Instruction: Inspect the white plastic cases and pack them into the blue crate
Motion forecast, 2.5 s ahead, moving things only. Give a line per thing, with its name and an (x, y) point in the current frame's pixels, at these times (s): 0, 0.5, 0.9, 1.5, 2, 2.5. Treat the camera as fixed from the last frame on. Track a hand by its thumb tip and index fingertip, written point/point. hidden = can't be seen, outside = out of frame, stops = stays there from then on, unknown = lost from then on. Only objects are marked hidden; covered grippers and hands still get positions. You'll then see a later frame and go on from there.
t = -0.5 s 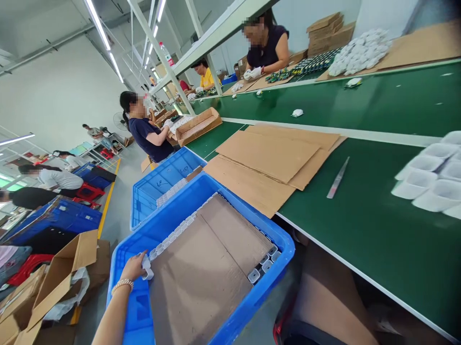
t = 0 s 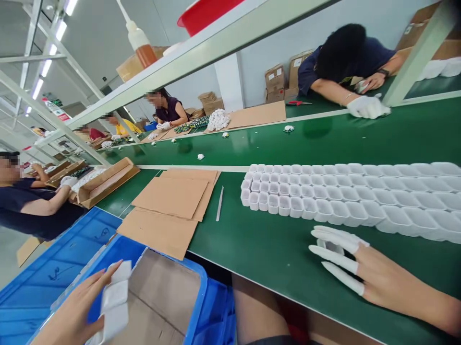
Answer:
stack of white plastic cases: (115, 299) (197, 222) (243, 179) hidden hidden hidden

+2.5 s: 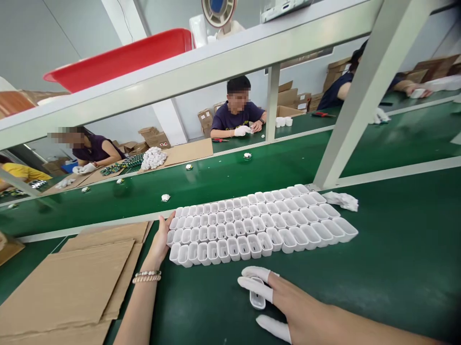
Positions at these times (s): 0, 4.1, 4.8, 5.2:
white plastic case: (257, 295) (257, 295) (260, 288) (254, 284)
small circuit board with white padding: (166, 197) (166, 197) (236, 183) (237, 183)
left hand: (161, 214)/(178, 211) (162, 217)/(169, 219) (266, 324)/(259, 290) (261, 304)/(251, 295)
right hand: (267, 323)/(240, 283) (349, 241)/(346, 217) (234, 184)/(235, 181) (235, 183)/(234, 178)

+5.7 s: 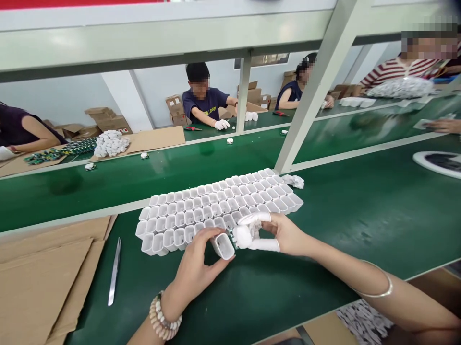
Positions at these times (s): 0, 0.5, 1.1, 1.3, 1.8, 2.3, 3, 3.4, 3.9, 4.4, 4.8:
white plastic case: (224, 246) (222, 250) (223, 252) (224, 252) (222, 252) (225, 252) (232, 263) (231, 263) (232, 264) (229, 255) (228, 253)
small circuit board with white padding: (242, 236) (245, 242) (244, 242) (244, 241) (242, 239) (241, 239) (246, 247) (242, 250) (243, 254) (238, 251) (236, 249)
left hand: (228, 254)/(222, 231) (229, 256)/(231, 234) (230, 258)/(231, 235) (231, 258)/(232, 235) (232, 257)/(230, 235) (233, 259)/(230, 236) (243, 268)/(238, 245) (240, 268)/(235, 245) (239, 269)/(236, 246) (228, 258)/(231, 243) (229, 257)/(229, 240)
right hand: (253, 253)/(239, 229) (251, 254)/(240, 232) (252, 256)/(238, 231) (252, 252)/(241, 226) (252, 252)/(243, 239) (251, 256)/(241, 235) (255, 269)/(249, 240) (252, 280)/(240, 245) (251, 286)/(236, 253) (247, 281)/(240, 260) (252, 290)/(239, 263)

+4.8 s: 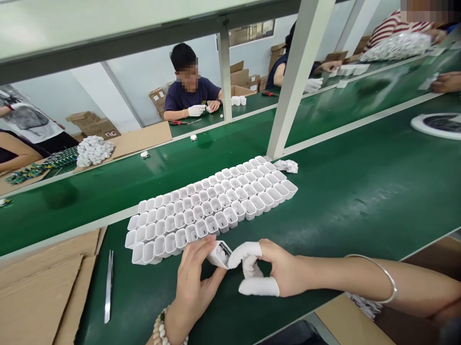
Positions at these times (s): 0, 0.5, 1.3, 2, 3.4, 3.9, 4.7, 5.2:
white plastic case: (220, 254) (221, 260) (160, 206) (203, 172) (268, 140) stops
left hand: (221, 259)/(218, 243) (231, 265)/(220, 245) (226, 258)/(216, 232) (227, 256)/(229, 240) (99, 221)/(137, 211) (128, 221)/(132, 215) (102, 237)/(106, 229) (107, 217)/(137, 206)
right hand: (244, 295)/(229, 267) (240, 283)/(224, 253) (215, 189)/(213, 177) (220, 180)/(218, 178) (280, 162)/(271, 158) unknown

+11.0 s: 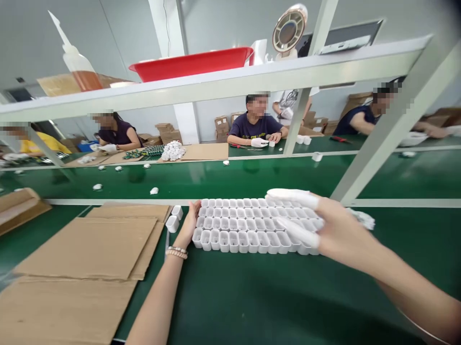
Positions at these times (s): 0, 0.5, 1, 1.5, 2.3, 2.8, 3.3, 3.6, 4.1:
white plastic case: (176, 212) (176, 212) (176, 212) (176, 212) (180, 206) (182, 207) (183, 204) (189, 202) (197, 203)
small circuit board with white padding: (154, 191) (154, 191) (154, 191) (154, 191) (154, 191) (154, 191) (154, 191) (154, 191) (200, 186)
left hand: (190, 201)/(203, 199) (188, 200)/(199, 200) (186, 199)/(192, 200) (177, 211)/(169, 205) (185, 207)/(178, 202) (187, 208)/(180, 202) (184, 203)/(174, 199) (190, 202)/(178, 194) (200, 207)/(196, 201)

